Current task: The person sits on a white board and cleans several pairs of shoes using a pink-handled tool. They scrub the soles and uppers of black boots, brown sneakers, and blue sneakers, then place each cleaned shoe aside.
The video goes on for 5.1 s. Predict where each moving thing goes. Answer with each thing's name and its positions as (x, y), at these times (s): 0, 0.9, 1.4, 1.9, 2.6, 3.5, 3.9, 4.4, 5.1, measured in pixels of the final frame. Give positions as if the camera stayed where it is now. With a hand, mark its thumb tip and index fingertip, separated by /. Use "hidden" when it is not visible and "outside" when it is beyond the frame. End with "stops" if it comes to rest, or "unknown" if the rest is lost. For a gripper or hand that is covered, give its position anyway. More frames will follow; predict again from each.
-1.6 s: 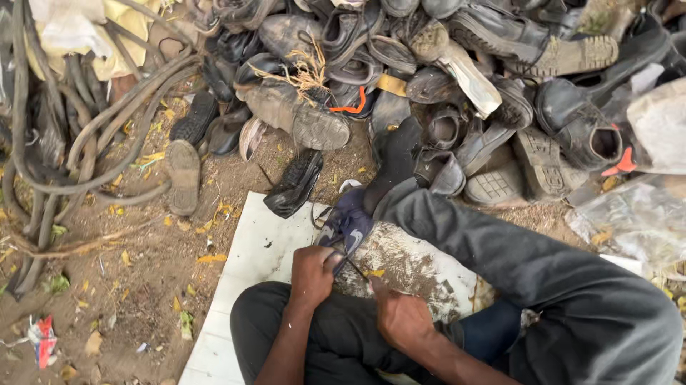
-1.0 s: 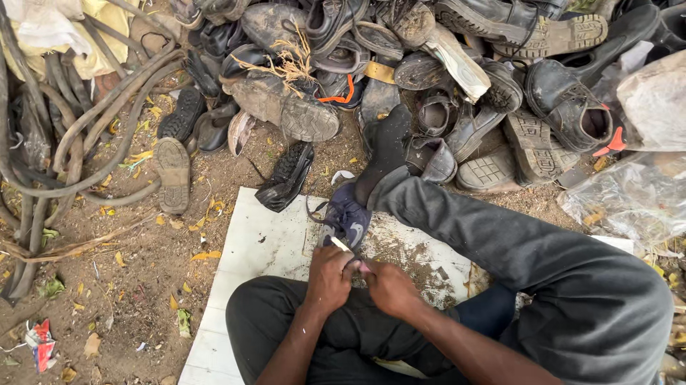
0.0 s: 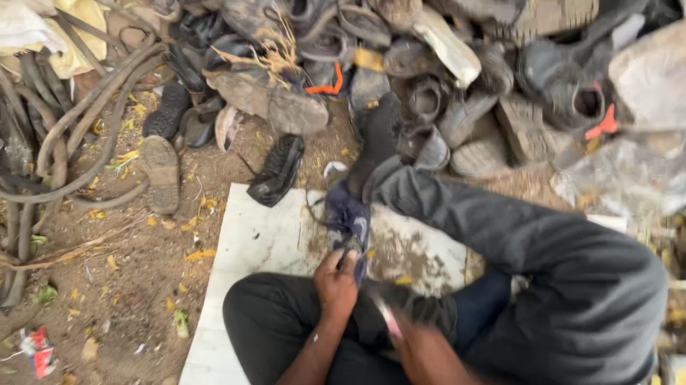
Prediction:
pink-handled knife: (386, 314) (410, 306) (394, 290) (406, 321) (405, 233) (391, 250) (388, 258) (402, 254) (380, 242)
navy sneaker with dark sole: (347, 227) (362, 237) (357, 233) (363, 239) (342, 203) (347, 198) (347, 202) (349, 206) (329, 233)
left hand: (355, 249)/(353, 256) (386, 267)/(390, 272) (369, 260)/(375, 263) (383, 306)/(376, 298) (397, 221)/(388, 221) (372, 201)/(368, 198) (366, 198)/(365, 198) (369, 225)/(380, 214) (367, 215)/(363, 210)
right hand: (387, 316)/(386, 296) (410, 316)/(416, 300) (400, 307)/(404, 298) (413, 338)/(411, 321) (409, 239)/(407, 230) (393, 261)/(396, 250) (388, 257)/(393, 245) (405, 261)/(406, 263) (382, 242)/(388, 250)

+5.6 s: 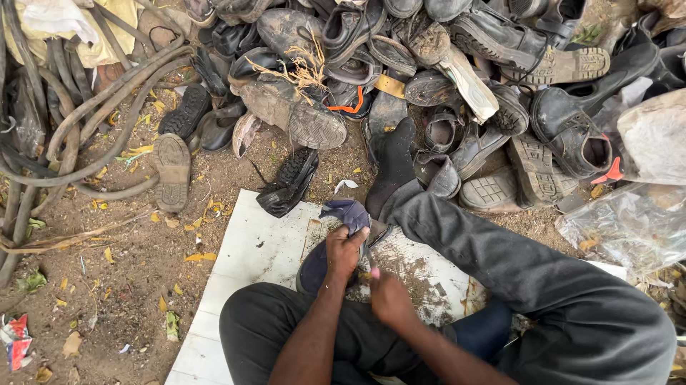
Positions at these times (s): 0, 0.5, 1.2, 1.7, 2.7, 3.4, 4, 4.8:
pink-handled knife: (373, 267) (379, 273) (381, 248) (395, 280) (380, 289) (388, 314) (400, 256) (403, 291)
navy sneaker with dark sole: (336, 248) (338, 248) (359, 243) (359, 250) (355, 246) (361, 238) (351, 220) (355, 225)
left hand: (365, 232)/(364, 237) (364, 218)/(362, 230) (375, 230)/(368, 232) (369, 232)/(364, 237) (353, 227)/(357, 228) (383, 283)/(357, 286) (385, 241)/(371, 253) (381, 250)/(381, 254)
right hand: (370, 281)/(374, 280) (381, 284)/(384, 295) (386, 256)/(391, 255) (394, 278)/(397, 270) (384, 299)/(391, 294) (396, 330)/(397, 317) (400, 259)/(401, 257) (412, 314)/(415, 297)

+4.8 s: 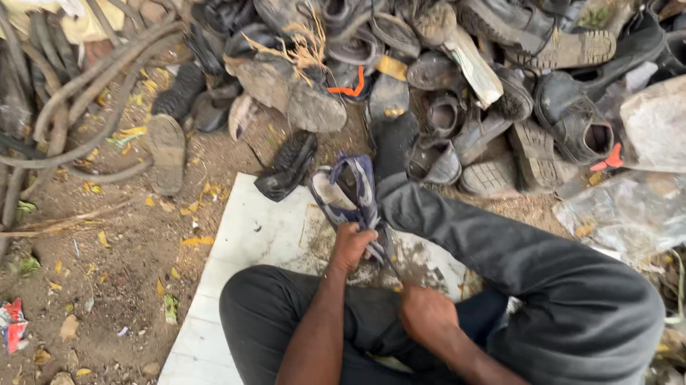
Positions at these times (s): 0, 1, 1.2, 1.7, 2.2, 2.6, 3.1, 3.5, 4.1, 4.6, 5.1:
pink-handled knife: (397, 274) (385, 265) (385, 262) (383, 241) (386, 251) (378, 258) (365, 257) (396, 250) (404, 249) (413, 260) (377, 226)
navy sneaker with dark sole: (349, 209) (352, 215) (347, 213) (318, 247) (325, 246) (327, 247) (324, 244) (337, 241) (343, 242) (338, 240) (340, 234)
left hand: (376, 234)/(375, 238) (373, 231)/(372, 231) (388, 230)/(384, 230) (362, 230)/(346, 229) (355, 221)/(355, 216) (350, 215)/(351, 213) (341, 215)/(342, 213) (353, 197)/(346, 207) (371, 252)/(358, 220) (377, 234)/(361, 224) (364, 230)/(357, 231)
right hand: (406, 296)/(409, 280) (386, 273)/(389, 266) (389, 273)/(392, 263) (390, 253)/(389, 242) (391, 258)/(391, 247) (383, 270)/(389, 264) (373, 279)/(381, 280) (403, 277)/(409, 271) (409, 270)/(411, 258) (412, 265)/(417, 250) (384, 239)/(383, 236)

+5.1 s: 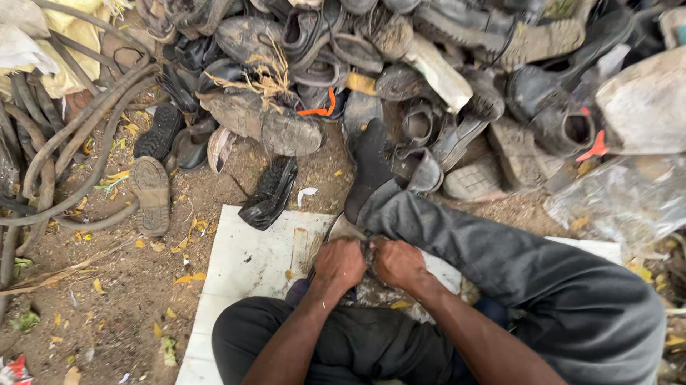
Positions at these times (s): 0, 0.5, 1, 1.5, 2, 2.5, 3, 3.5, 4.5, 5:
pink-handled knife: (371, 245) (369, 264) (365, 283) (377, 283) (347, 278) (348, 285) (336, 305) (375, 292) (377, 278) (371, 278)
navy sneaker with dark sole: (338, 255) (342, 252) (334, 251) (335, 255) (331, 258) (333, 262) (339, 265) (339, 265) (353, 256) (382, 299)
navy fabric sneaker upper: hidden hidden hidden (313, 294) (311, 302) (310, 318) (310, 371) (285, 240) (294, 237) (285, 198)
left hand: (359, 251)/(352, 251) (352, 258)/(347, 265) (348, 270)/(332, 274) (344, 296)/(330, 303) (344, 307)/(329, 316) (333, 333)/(318, 347) outside (311, 262)/(305, 261) (352, 291)/(334, 244) (287, 230)/(275, 205)
right hand: (379, 258)/(379, 254) (372, 272)/(377, 272) (368, 290)/(369, 284) (384, 297)/(381, 282) (364, 304)/(364, 296) (364, 302)/(364, 293) (359, 318)/(355, 307) (393, 306)/(393, 300) (383, 283)/(383, 290) (386, 291)/(385, 281)

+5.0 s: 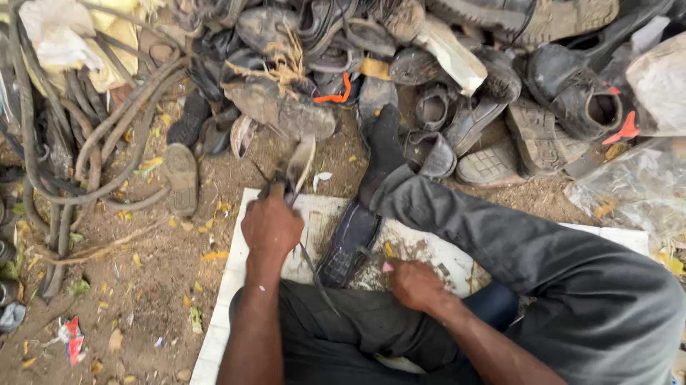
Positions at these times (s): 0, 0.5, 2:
pink-handled knife: (377, 262) (395, 253) (428, 193)
left hand: (291, 212)/(280, 189) (380, 229)/(357, 195) (338, 281)/(313, 235)
right hand: (392, 275)/(391, 266) (402, 258)/(401, 248) (412, 220)/(418, 210)

